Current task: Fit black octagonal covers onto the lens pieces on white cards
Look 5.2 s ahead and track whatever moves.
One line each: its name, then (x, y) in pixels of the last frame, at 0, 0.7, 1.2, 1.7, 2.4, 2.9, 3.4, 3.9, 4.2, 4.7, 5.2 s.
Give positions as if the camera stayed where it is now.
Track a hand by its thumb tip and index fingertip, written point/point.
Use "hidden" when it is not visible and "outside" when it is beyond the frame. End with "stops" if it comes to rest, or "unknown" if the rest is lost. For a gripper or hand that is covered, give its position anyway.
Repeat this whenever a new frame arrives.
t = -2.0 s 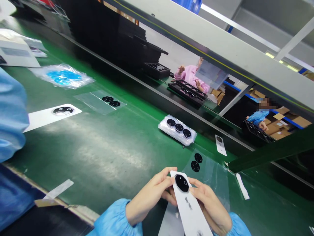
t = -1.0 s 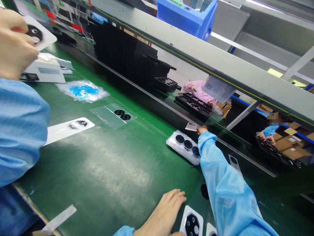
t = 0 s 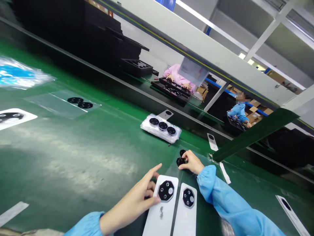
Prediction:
white card with lens piece: (161, 210) (154, 203) (157, 204) (158, 205) (159, 204) (159, 205) (158, 207) (156, 207) (155, 206) stops
black octagonal cover: (181, 162) (181, 163) (182, 163) (168, 181) (167, 181) (168, 183) (167, 184) (165, 185) (165, 184) stops
left hand: (160, 197)/(164, 166) (158, 181)/(161, 172) (159, 183)/(163, 173) (161, 184)/(166, 174) (161, 184)/(165, 175) (162, 178)/(166, 176) (162, 178)/(166, 178) (162, 177)/(165, 179) (163, 176)/(165, 179) stops
right hand: (180, 159)/(181, 157) (181, 169)/(180, 158) (182, 171)/(179, 158) (172, 190)/(166, 175) (170, 191)/(166, 178) (171, 192)/(166, 180) (171, 193)/(167, 183) (167, 195)/(166, 183) (166, 193)/(165, 182) (163, 197)/(167, 181) (170, 180)/(171, 165)

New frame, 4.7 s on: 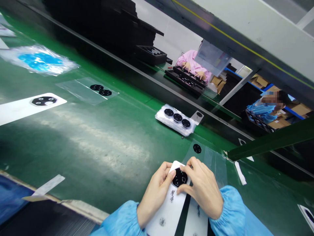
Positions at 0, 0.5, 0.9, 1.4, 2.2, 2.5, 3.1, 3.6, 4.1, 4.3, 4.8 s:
white card with lens piece: (171, 199) (170, 197) (171, 198) (169, 200) (170, 203) (169, 201) (168, 204) (168, 205) (170, 203) (174, 205) (173, 204)
black octagonal cover: (180, 177) (178, 176) (180, 176) (179, 177) (179, 180) (179, 179) (180, 181) (179, 184) (181, 182) (182, 183) (177, 183)
left hand: (179, 169)/(179, 172) (177, 168)/(177, 172) (180, 173)/(179, 168) (183, 184)/(180, 170) (184, 186)/(179, 170) (183, 184)/(181, 170) (188, 187)/(185, 172) (184, 191)/(184, 165) (181, 184)/(181, 175) (184, 184)/(177, 180) (181, 169)/(172, 178)
right hand: (177, 188)/(181, 174) (185, 174)/(186, 159) (187, 175)/(185, 175) (188, 173)/(185, 177) (185, 175)/(189, 183) (189, 170)/(190, 183) (188, 173)/(189, 185) (181, 184)/(186, 189) (186, 170)/(186, 180) (185, 169)/(188, 180) (180, 169)/(185, 181)

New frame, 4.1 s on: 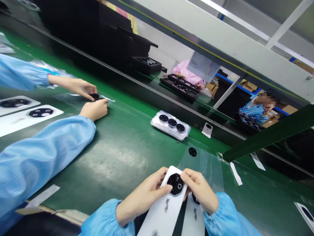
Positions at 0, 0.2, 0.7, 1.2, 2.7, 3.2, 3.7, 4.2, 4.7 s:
white card with lens piece: (164, 206) (168, 207) (164, 205) (161, 193) (173, 108) (180, 115) stops
white card with lens piece: (194, 216) (194, 216) (194, 216) (194, 216) (194, 216) (194, 216) (194, 216) (195, 216) (162, 202)
black octagonal cover: (175, 184) (175, 184) (168, 184) (157, 172) (174, 105) (183, 113) stops
clear plastic sheet: (202, 167) (202, 167) (202, 167) (202, 167) (202, 167) (202, 167) (202, 167) (202, 167) (192, 172)
left hand: (175, 186)/(176, 178) (178, 186)/(172, 183) (176, 172)/(167, 181) (169, 161)/(163, 169) (159, 159)/(164, 157) (192, 229)/(198, 201) (197, 217)/(201, 186) (187, 217)/(197, 194) (163, 188)/(162, 165)
right hand: (180, 172)/(181, 183) (179, 172)/(183, 183) (174, 172)/(180, 184) (171, 179)/(178, 182) (179, 110)/(179, 109) (207, 148)/(206, 148) (202, 156)/(201, 153) (191, 149)/(192, 147) (191, 151)/(192, 149)

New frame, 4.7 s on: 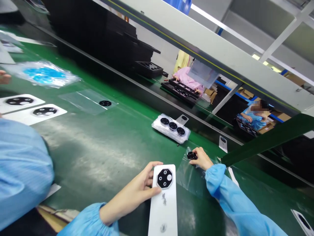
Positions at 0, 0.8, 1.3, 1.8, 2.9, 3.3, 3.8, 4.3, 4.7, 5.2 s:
white card with lens piece: (163, 202) (162, 197) (164, 182) (164, 180) (165, 181) (165, 182) (165, 185) (164, 188) stops
black octagonal cover: (192, 156) (196, 155) (193, 163) (191, 164) (172, 171) (172, 172) (173, 174) stops
clear plastic sheet: (192, 174) (194, 174) (193, 167) (194, 167) (200, 165) stops
left hand: (164, 189)/(162, 167) (166, 186)/(168, 171) (167, 180)/(169, 165) (166, 178)/(168, 165) (170, 178)/(172, 165) (170, 178)/(172, 165) (169, 176)/(172, 165) (170, 170)/(174, 168) stops
right hand: (190, 155)/(191, 153) (195, 160)/(197, 154) (194, 170)/(193, 162) (193, 172)/(192, 164) (176, 183)/(173, 168) (177, 184)/(173, 170) (176, 186)/(173, 175) (175, 188)/(174, 179) (175, 189)/(176, 177) (173, 190)/(175, 175)

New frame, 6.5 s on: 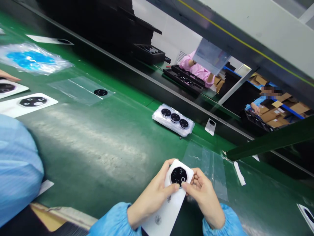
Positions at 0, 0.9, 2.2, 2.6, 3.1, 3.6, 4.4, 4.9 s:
white card with lens piece: (167, 200) (168, 206) (169, 201) (174, 196) (178, 196) (180, 196) stops
black octagonal cover: (179, 176) (178, 186) (177, 178) (179, 172) (182, 173) stops
left hand: (183, 185)/(179, 163) (186, 172)/(175, 179) (191, 188)/(181, 174) (186, 174)/(182, 168) (187, 184)/(188, 169) (187, 183)/(189, 171) (187, 177)/(189, 172) (187, 172)/(190, 174)
right hand: (183, 182)/(186, 178) (184, 177)/(190, 187) (185, 177)/(188, 184) (187, 167)/(188, 177) (190, 167)/(191, 176) (189, 174)/(188, 173) (190, 178)/(188, 172) (190, 178)/(188, 173)

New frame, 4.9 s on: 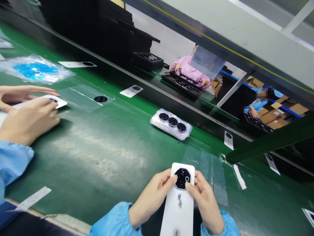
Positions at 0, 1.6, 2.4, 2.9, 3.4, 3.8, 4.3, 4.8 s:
white card with lens piece: (179, 201) (199, 127) stops
black octagonal cover: (182, 178) (198, 122) stops
left hand: (183, 176)/(187, 178) (177, 182)/(180, 175) unknown
right hand: (187, 182)/(185, 177) (204, 126)/(205, 125) unknown

